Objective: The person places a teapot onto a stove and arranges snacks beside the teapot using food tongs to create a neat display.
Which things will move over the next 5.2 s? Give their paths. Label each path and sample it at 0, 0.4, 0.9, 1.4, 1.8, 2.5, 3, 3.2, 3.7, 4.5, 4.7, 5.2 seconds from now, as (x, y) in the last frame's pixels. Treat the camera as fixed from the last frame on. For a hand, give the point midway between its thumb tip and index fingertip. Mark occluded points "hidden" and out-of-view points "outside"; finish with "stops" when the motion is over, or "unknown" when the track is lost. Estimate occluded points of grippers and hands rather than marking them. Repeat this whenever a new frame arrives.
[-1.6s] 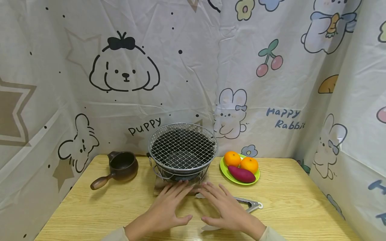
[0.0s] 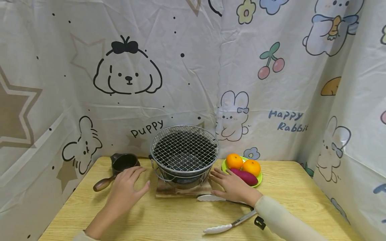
left hand: (149, 174) (141, 168) (134, 164) (127, 165) (126, 167) (122, 169) (120, 170) (120, 171) (115, 173) (112, 178) stops

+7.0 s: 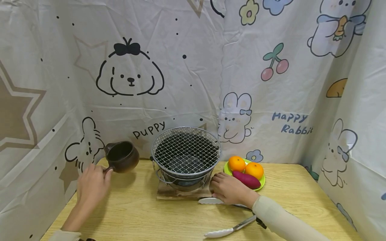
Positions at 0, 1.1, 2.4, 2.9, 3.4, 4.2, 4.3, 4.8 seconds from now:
dark brown clay teapot with side handle: (122, 157) (127, 139) (152, 127) (161, 127) (166, 124) (176, 122) stops
left hand: (110, 171) (113, 155) (134, 139) (140, 134) (145, 129) (156, 127) (157, 128) (160, 129)

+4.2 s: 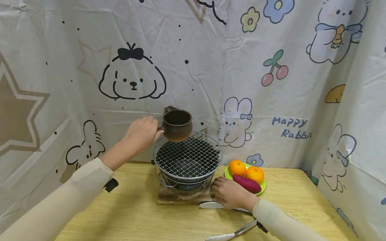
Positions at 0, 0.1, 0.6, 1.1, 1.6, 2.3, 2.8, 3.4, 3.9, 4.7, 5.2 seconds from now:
dark brown clay teapot with side handle: (177, 125) (178, 126) (177, 126) (179, 126) (181, 130) stops
left hand: (158, 131) (159, 131) (162, 133) (164, 133) (166, 134) stops

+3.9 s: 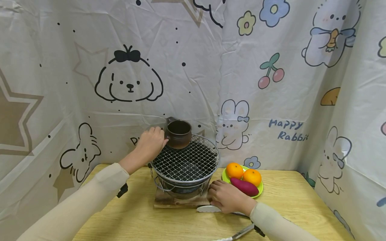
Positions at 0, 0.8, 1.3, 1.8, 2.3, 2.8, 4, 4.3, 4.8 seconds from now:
left hand: (164, 138) (164, 139) (164, 139) (165, 138) (165, 137) (164, 135) (146, 163) (148, 172) (155, 183)
right hand: (209, 197) (209, 198) (209, 197) (209, 198) (209, 197) (209, 198) (210, 195) (212, 199) (218, 211)

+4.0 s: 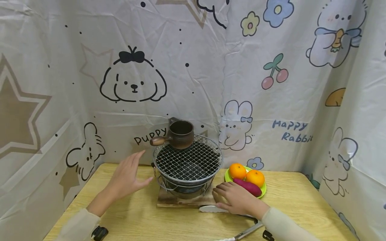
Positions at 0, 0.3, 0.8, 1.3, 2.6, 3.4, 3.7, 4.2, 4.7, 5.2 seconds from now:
metal tongs with white tips: (241, 233) (241, 233) (241, 233) (241, 233) (235, 221) (236, 220) (238, 217) (243, 210) (248, 194) (250, 179)
left hand: (150, 163) (151, 172) (158, 183) (161, 189) (165, 190) stops
right hand: (213, 195) (215, 199) (220, 211) (224, 218) (226, 220) (228, 219) (229, 216) (235, 211) (241, 195) (243, 179)

